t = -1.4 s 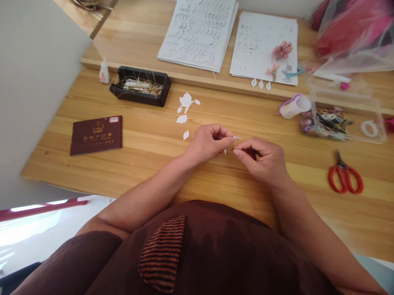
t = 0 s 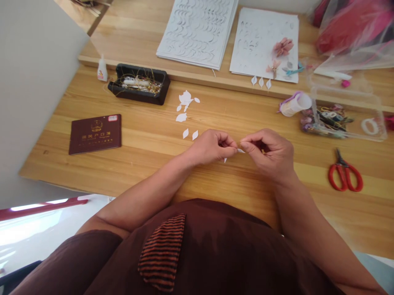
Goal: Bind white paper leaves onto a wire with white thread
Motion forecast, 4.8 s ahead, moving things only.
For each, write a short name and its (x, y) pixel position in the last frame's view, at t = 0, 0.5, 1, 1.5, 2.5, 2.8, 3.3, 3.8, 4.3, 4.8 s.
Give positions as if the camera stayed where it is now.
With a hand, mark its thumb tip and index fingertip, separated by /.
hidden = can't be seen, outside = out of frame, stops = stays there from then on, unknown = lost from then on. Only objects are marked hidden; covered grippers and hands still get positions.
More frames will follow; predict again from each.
wire with white paper leaves and thread: (238, 151) (235, 136) (238, 149) (238, 142) (239, 138) (235, 140) (241, 147) (235, 144) (238, 138) (233, 130)
left hand: (237, 151)/(235, 152) (238, 136)/(232, 138) (236, 150)/(234, 150) (240, 143)/(235, 143) (241, 139)/(235, 140) (235, 141)/(231, 141) (243, 148)/(238, 148) (233, 145)/(232, 146) (243, 139)/(236, 140) (240, 126)/(228, 130)
right hand: (243, 142)/(243, 146) (239, 146)/(238, 147) (243, 142)/(242, 145) (241, 142)/(241, 144) (241, 143)/(241, 145) (239, 147)/(238, 151) (244, 140)/(245, 143) (239, 148)/(237, 151) (242, 141)/(243, 143) (242, 140)/(241, 141)

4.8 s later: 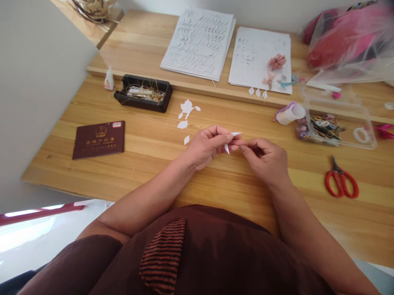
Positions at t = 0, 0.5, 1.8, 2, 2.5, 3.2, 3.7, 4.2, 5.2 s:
wire with white paper leaves and thread: (232, 138) (237, 145) (237, 148) (240, 151) (238, 148) (235, 150) (236, 151) (237, 151) (241, 147)
left hand: (238, 134)/(228, 138) (245, 144)/(234, 145) (241, 148)/(237, 148) (243, 151)/(238, 151) (244, 147)/(238, 148) (239, 142)/(237, 148) (245, 145)/(239, 148) (243, 138)/(239, 147) (239, 138)/(232, 143)
right hand: (241, 147)/(240, 148) (249, 143)/(247, 141) (244, 155)/(255, 131) (239, 155)/(249, 133) (237, 153)/(243, 152) (240, 146)/(244, 151) (242, 144)/(245, 149) (242, 144)/(246, 149) (246, 141)/(251, 145)

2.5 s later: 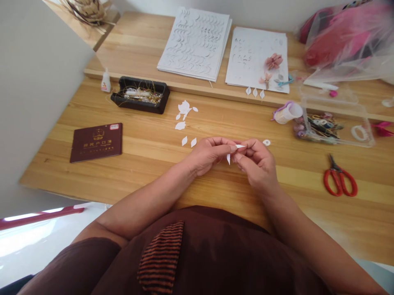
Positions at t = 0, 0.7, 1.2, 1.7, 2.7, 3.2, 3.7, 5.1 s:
left hand: (241, 147)/(235, 149) (236, 142)/(235, 148) (242, 145)/(236, 148) (241, 139)/(237, 147) (237, 138)/(229, 143) (236, 146)/(234, 148) (239, 146)/(235, 147) (231, 141)/(235, 136)
right hand: (234, 153)/(240, 152) (238, 146)/(241, 151) (239, 145)/(243, 150) (239, 144)/(243, 149) (243, 141)/(249, 145) (247, 139)/(253, 144) (247, 140)/(253, 144) (243, 141)/(249, 146)

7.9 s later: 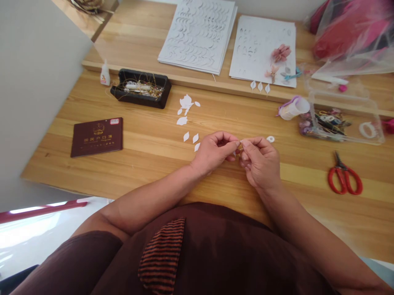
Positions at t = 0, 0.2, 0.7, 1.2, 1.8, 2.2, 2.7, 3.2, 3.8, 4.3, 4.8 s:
left hand: (243, 142)/(236, 144) (241, 141)/(236, 144) (237, 138)/(231, 141) (236, 143)/(231, 146) (240, 147)/(236, 148) (234, 141)/(230, 143) (236, 152)/(234, 154) (235, 139)/(231, 142) (235, 148)/(232, 149) (238, 146)/(235, 148) (234, 144)/(230, 146)
right hand: (241, 140)/(247, 146) (241, 140)/(246, 145) (238, 149)/(238, 150) (243, 147)/(238, 149) (238, 146)/(240, 149) (241, 150)/(238, 153) (244, 144)/(244, 144) (238, 149)/(237, 151) (244, 147)/(241, 148) (239, 146)/(239, 148) (239, 151)/(236, 154)

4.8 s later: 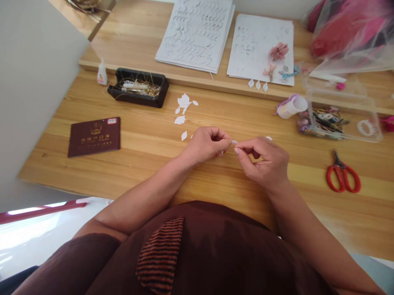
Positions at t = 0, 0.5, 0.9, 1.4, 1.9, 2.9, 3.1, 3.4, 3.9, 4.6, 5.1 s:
wire with white paper leaves and thread: (233, 143) (237, 152) (232, 140) (238, 153) (232, 140) (233, 144) (236, 150) (240, 151) (232, 139) (240, 146) (233, 141)
left hand: (232, 143)/(228, 144) (236, 152)/(233, 153) (231, 140)/(228, 142) (237, 152)/(234, 154) (231, 141)/(228, 143) (232, 144)/(230, 146) (233, 152)/(232, 153) (240, 151)/(235, 152) (231, 140)/(228, 141) (241, 146)/(235, 148) (233, 141)/(228, 144)
right hand: (237, 150)/(233, 153) (239, 143)/(240, 144) (234, 152)/(232, 154) (241, 142)/(241, 144) (233, 152)/(231, 155) (236, 151)/(235, 154) (240, 148)/(240, 150) (237, 143)/(242, 146) (233, 152)/(232, 154) (236, 145)/(242, 148) (239, 147)/(239, 149)

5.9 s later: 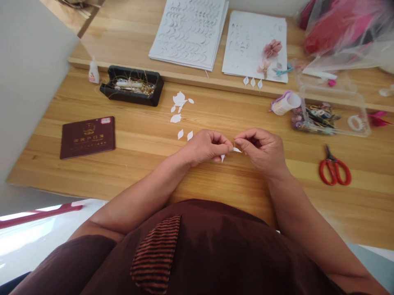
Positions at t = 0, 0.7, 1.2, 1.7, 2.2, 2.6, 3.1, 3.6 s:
wire with white paper leaves and thread: (234, 150) (233, 140) (229, 139) (231, 144) stops
left hand: (232, 150)/(230, 151) (233, 140)/(229, 142) (228, 140)/(224, 141) (231, 144)/(228, 144) (230, 140)/(230, 144) (228, 133)/(230, 143) (229, 132)/(229, 144) (232, 138)/(228, 146)
right hand: (236, 140)/(236, 141) (231, 143)/(234, 144) (234, 145)/(232, 148) (235, 142)/(235, 144) stops

